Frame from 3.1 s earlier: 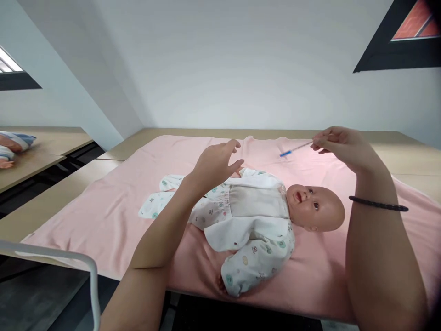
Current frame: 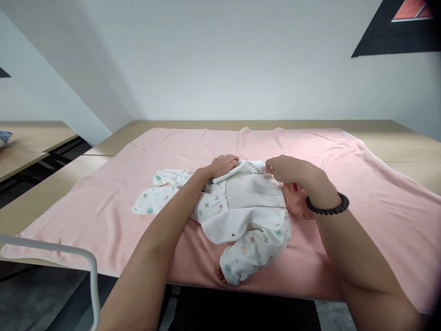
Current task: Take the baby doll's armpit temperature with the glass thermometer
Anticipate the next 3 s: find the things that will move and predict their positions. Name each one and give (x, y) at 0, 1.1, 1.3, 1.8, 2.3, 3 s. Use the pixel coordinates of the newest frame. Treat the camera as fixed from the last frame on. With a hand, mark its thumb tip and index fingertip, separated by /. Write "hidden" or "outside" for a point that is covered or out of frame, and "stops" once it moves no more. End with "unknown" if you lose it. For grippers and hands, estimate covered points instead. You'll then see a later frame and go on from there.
white patterned baby jacket: (249, 216) (249, 215) (250, 216) (249, 214) (249, 215) (248, 201)
left hand: (237, 160)/(240, 161) (231, 161)/(228, 171) (232, 161)/(228, 171) (233, 171)/(230, 174) (220, 185)/(234, 172) (216, 191)/(233, 170)

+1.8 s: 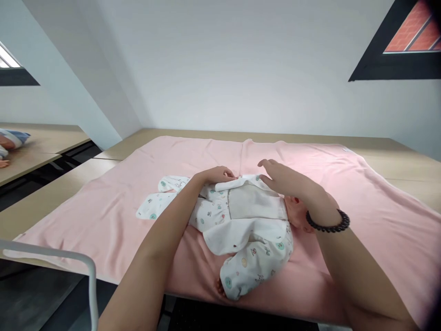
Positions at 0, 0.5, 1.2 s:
white patterned baby jacket: (251, 226) (251, 227) (251, 212)
left hand: (237, 182)/(233, 185) (223, 195)/(237, 183) (219, 201)/(236, 180)
right hand: (263, 180)/(260, 176) (272, 191)/(269, 194) (246, 253)/(237, 248)

